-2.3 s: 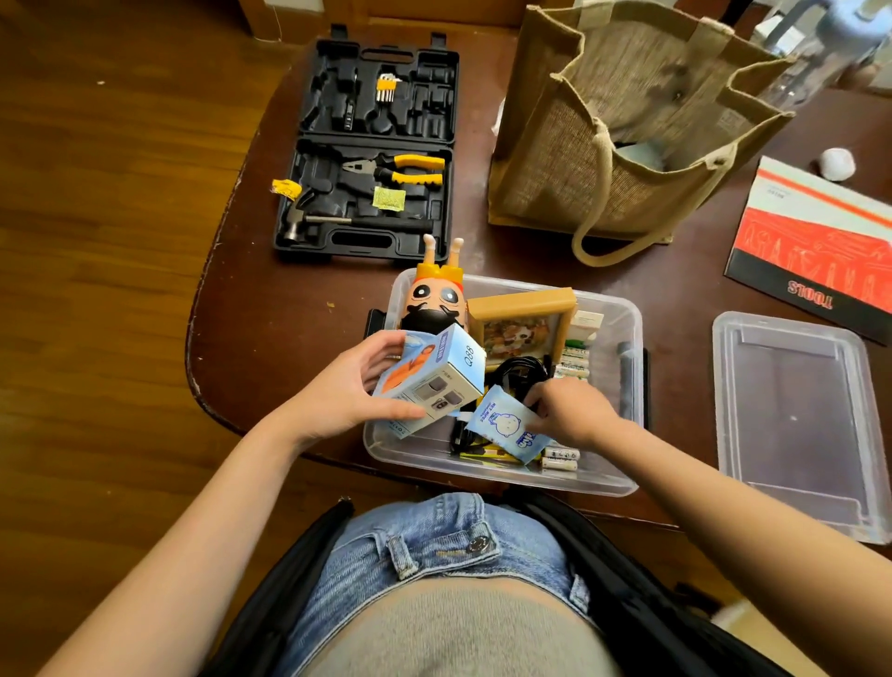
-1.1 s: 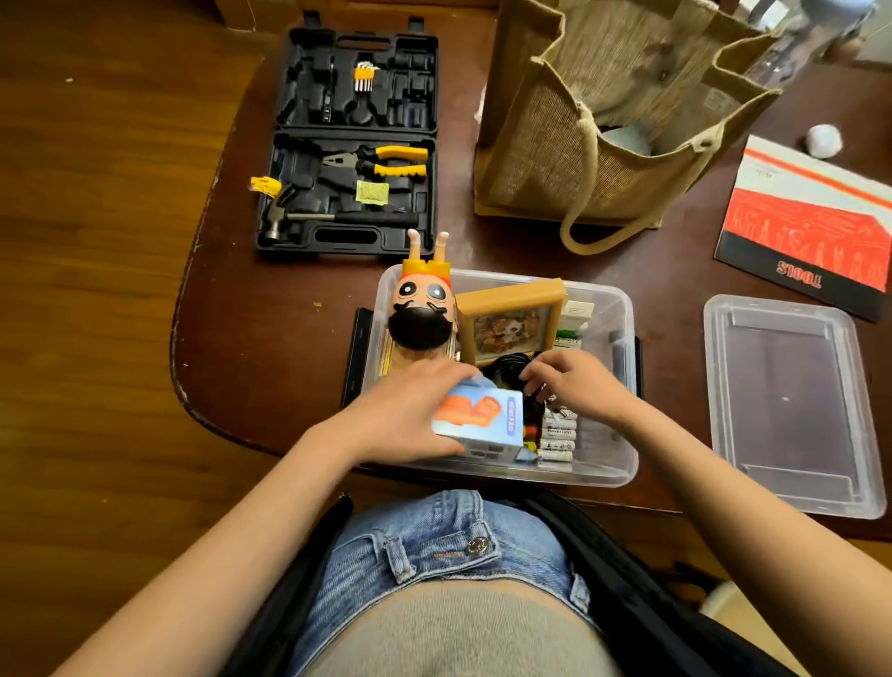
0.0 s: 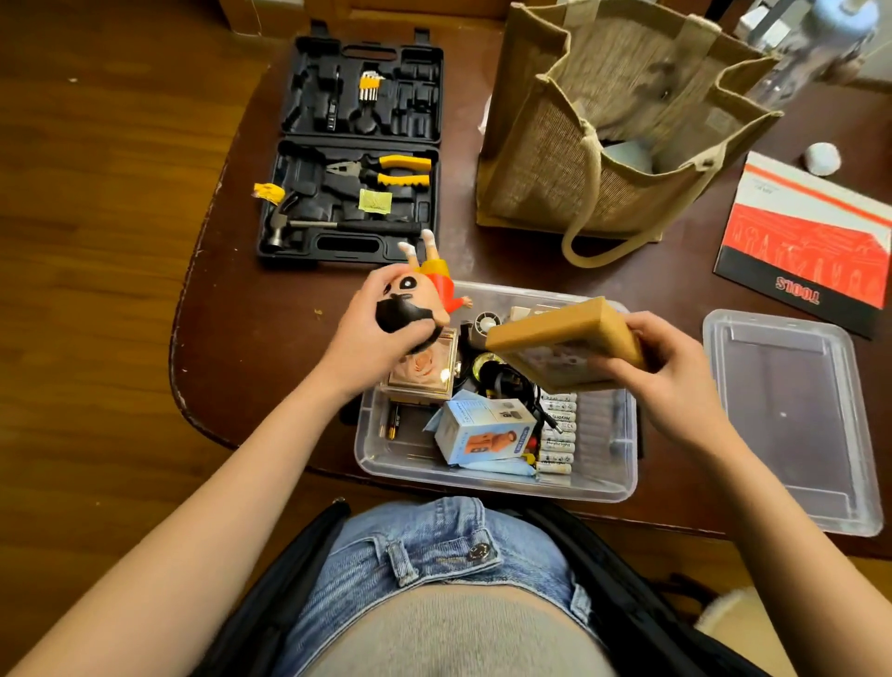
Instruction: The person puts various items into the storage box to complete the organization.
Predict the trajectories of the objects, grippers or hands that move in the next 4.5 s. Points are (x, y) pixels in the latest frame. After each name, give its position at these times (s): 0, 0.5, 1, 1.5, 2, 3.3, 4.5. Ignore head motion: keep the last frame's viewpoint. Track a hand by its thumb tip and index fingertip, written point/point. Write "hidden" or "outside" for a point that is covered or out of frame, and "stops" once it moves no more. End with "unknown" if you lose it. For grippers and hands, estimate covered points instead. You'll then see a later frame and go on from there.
cartoon boy figurine: (418, 295) (434, 424) (417, 432) stops
wooden photo frame: (564, 348) (537, 331) (514, 350) (513, 347) (540, 334) (477, 396) (477, 396)
pink music box with rose under clear lid: (424, 366) (424, 366) (430, 361) (442, 362) (398, 303) (340, 320) (396, 249)
left hand: (434, 325)/(416, 268) (434, 424)/(455, 396) (431, 382)/(449, 321) (448, 396)/(458, 321) (377, 288)/(379, 263) (308, 308)/(341, 303) (369, 258)/(371, 259)
right hand: (590, 360)/(594, 330) (554, 337)/(559, 311) (521, 356)/(525, 328) (513, 349)/(520, 321) (544, 329)/(554, 305) (418, 337)/(436, 357) (454, 355)/(447, 364)

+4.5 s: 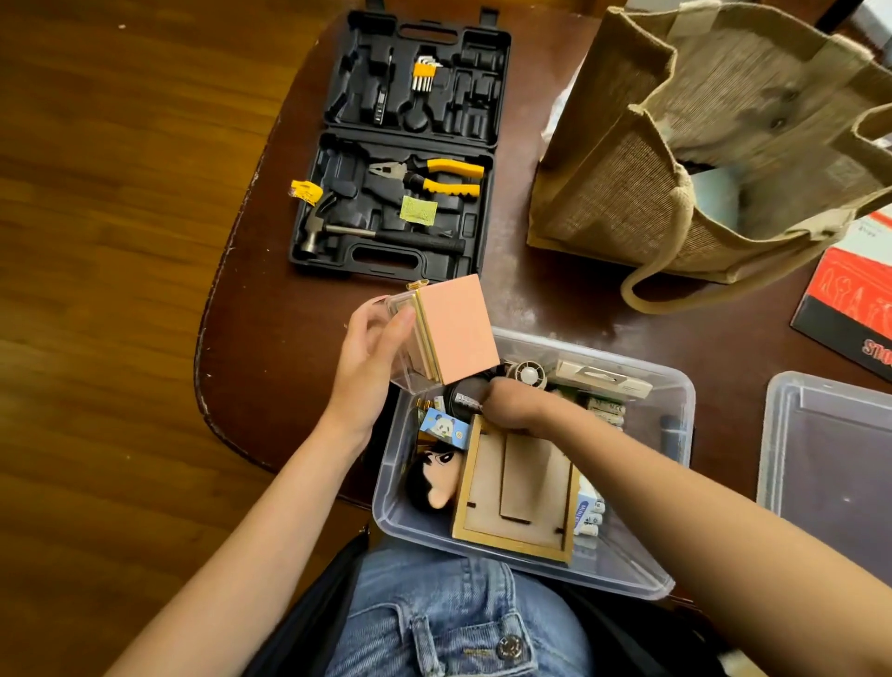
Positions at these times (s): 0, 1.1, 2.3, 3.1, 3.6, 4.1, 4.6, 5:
white AA battery: (468, 402) (598, 390) hidden hidden hidden hidden hidden hidden
white AA battery: hidden hidden hidden hidden (473, 407) (593, 447) stops
left hand: (408, 313)/(410, 304) (410, 324)/(421, 315) (404, 320)/(429, 311) (409, 320)/(423, 314) (401, 316)/(425, 312) (421, 326)/(440, 318) stops
right hand: (487, 400)/(478, 405) (583, 395)/(591, 392) (494, 381)/(472, 392) unknown

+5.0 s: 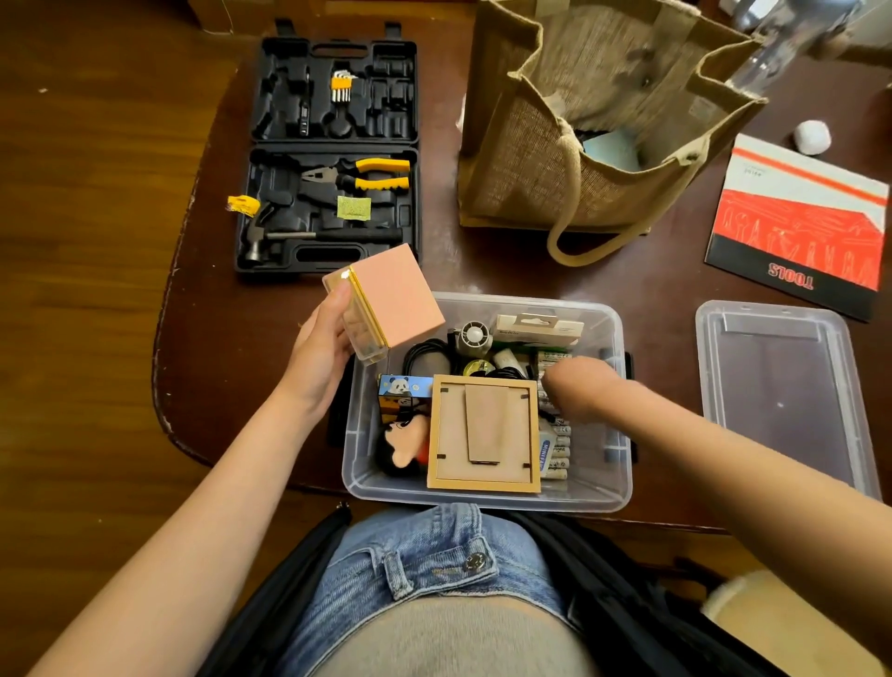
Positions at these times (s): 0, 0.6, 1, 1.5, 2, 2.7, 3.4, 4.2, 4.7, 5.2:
pink music box with rose under clear lid: (385, 303) (371, 294) (368, 296) (368, 294) (356, 291) (366, 291) (419, 318) (401, 313) stops
small blue panda box: (404, 389) (400, 390) (437, 335) (414, 355) (434, 358) stops
black and gold battery: hidden hidden (380, 390) (380, 390) (382, 391) (383, 392) (563, 391) (552, 399) hidden hidden
left hand: (351, 288)/(375, 281) (331, 285)/(363, 276) (323, 286)/(356, 275) (323, 286)/(355, 276) (306, 284)/(350, 273) (320, 277)/(356, 271) (388, 297)/(401, 293) (364, 298)/(396, 289) stops
right hand: (564, 399)/(558, 403) (413, 405)/(418, 382) (440, 347)/(458, 348) (428, 367)/(449, 350) (383, 396)/(382, 402) (384, 383)/(395, 399) (569, 404)/(565, 407) (544, 398)/(544, 408) (578, 396)/(569, 403) (568, 397)/(555, 402)

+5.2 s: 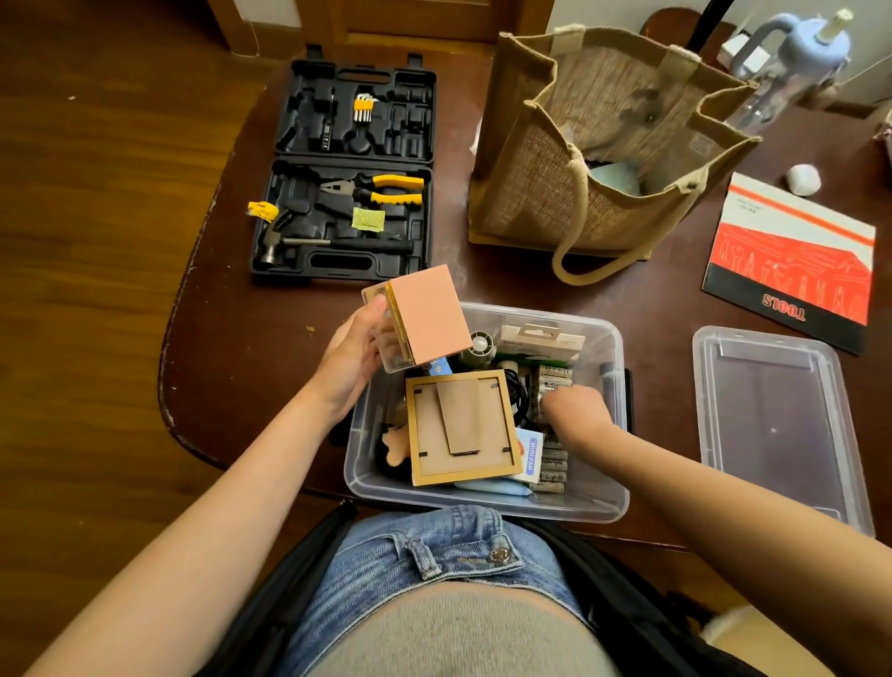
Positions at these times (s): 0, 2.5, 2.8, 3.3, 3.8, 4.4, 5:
wooden photo frame: (463, 427) (463, 427) (463, 427) (463, 427) (500, 429) (429, 426) (429, 426)
pink music box with rose under clear lid: (418, 318) (414, 307) (416, 308) (397, 303) (406, 312) (414, 317) (420, 320)
left hand: (386, 301)/(412, 295) (370, 298)/(397, 297) (372, 299)/(398, 299) (356, 294)/(392, 293) (371, 298)/(405, 292) (380, 298)/(408, 295) (388, 304)/(409, 296)
right hand: (568, 411)/(555, 415) (384, 434)/(388, 420) (377, 453)/(384, 430) (395, 397)/(399, 398) (538, 406)/(552, 429) (571, 422)/(560, 412) (563, 417)/(556, 419)

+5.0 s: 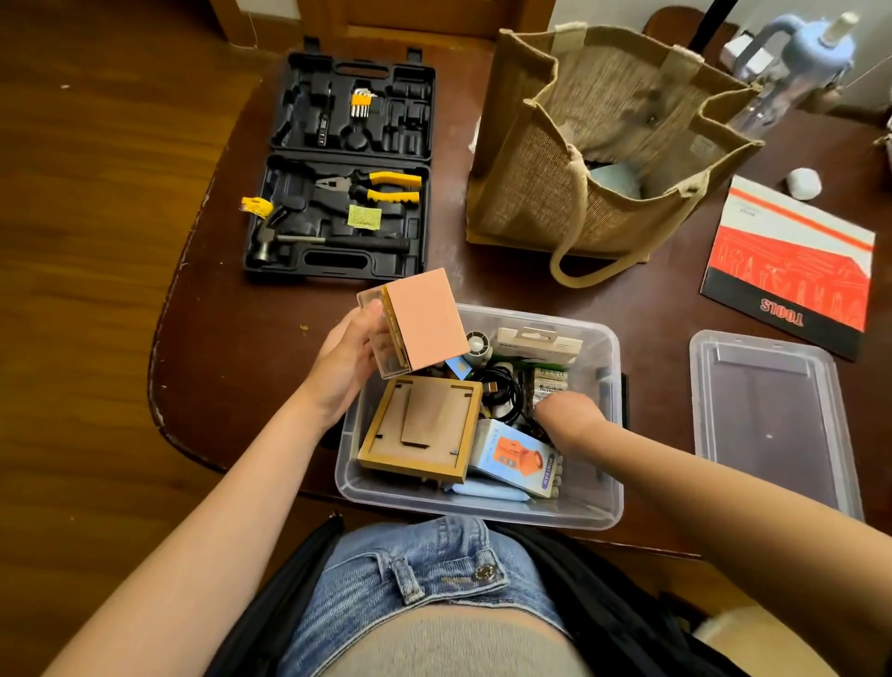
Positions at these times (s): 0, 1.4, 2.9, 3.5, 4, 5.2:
light blue carton with orange picture: (514, 458) (554, 397) (604, 456) stops
wooden photo frame: (422, 426) (422, 426) (557, 382) (564, 366) (585, 354) (609, 352)
pink music box with rose under clear lid: (414, 322) (428, 373) (431, 386) (424, 372) (438, 400) (438, 400)
light blue wipes packet: (488, 490) (488, 490) (488, 490) (488, 490) (512, 476) (523, 442)
left hand: (382, 306)/(404, 297) (449, 396)/(425, 308) (451, 376)/(422, 315) (466, 410)/(481, 407) (488, 463)/(483, 459) (472, 449)/(473, 454)
right hand: (558, 421)/(551, 423) (545, 404)/(577, 388) (577, 375)/(574, 377) (585, 374)/(587, 362) (606, 364)/(604, 346) (625, 365)/(623, 343)

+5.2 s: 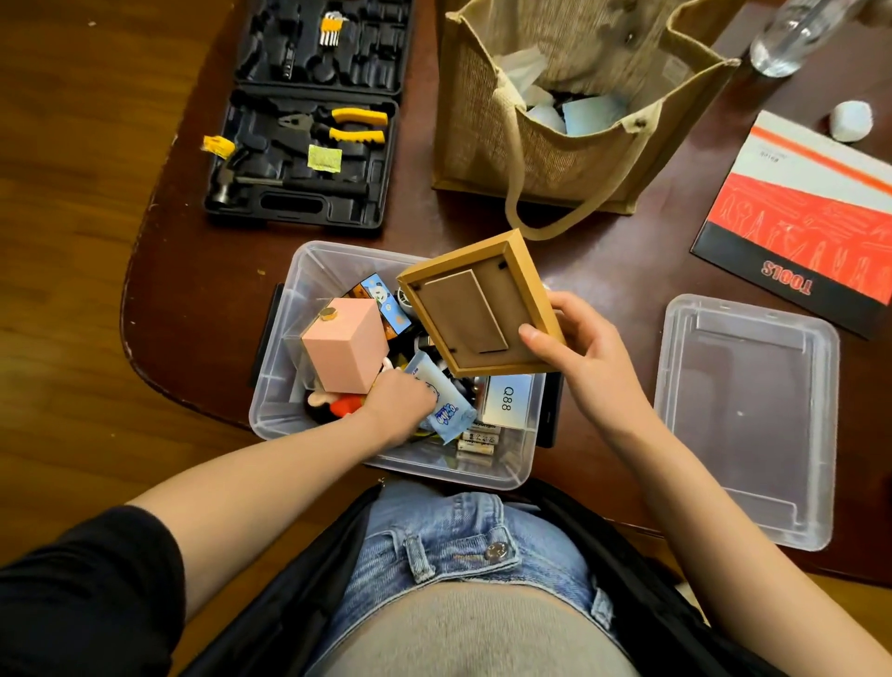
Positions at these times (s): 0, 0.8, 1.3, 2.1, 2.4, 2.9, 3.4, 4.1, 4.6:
wooden photo frame: (481, 307) (498, 302) (501, 297) (527, 309) (520, 308) (514, 290) (512, 311) (522, 293) (524, 286)
light blue wipes packet: (440, 398) (453, 403) (428, 357) (482, 373) stops
light blue wipes packet: (424, 402) (424, 402) (424, 402) (424, 402) (417, 415) (407, 308) (422, 355) stops
bunch of yellow-handled hand tools: (435, 431) (435, 431) (435, 431) (435, 431) (435, 431) (435, 431) (440, 429) (416, 438) (418, 289)
left hand: (408, 401)/(412, 406) (428, 411)/(449, 367) (422, 392)/(418, 382) (404, 385)/(420, 367) (415, 389)/(413, 386) (385, 292)/(364, 276) (416, 420)/(421, 410) (391, 430)/(398, 425) (422, 295)/(417, 297)
right hand: (520, 324)/(515, 299) (535, 321)/(529, 296) (541, 316)/(535, 290) (560, 325)/(558, 302) (551, 323)/(548, 302) (550, 308)/(545, 286) (543, 332)/(539, 308) (554, 312)/(549, 293) (562, 309)/(559, 287)

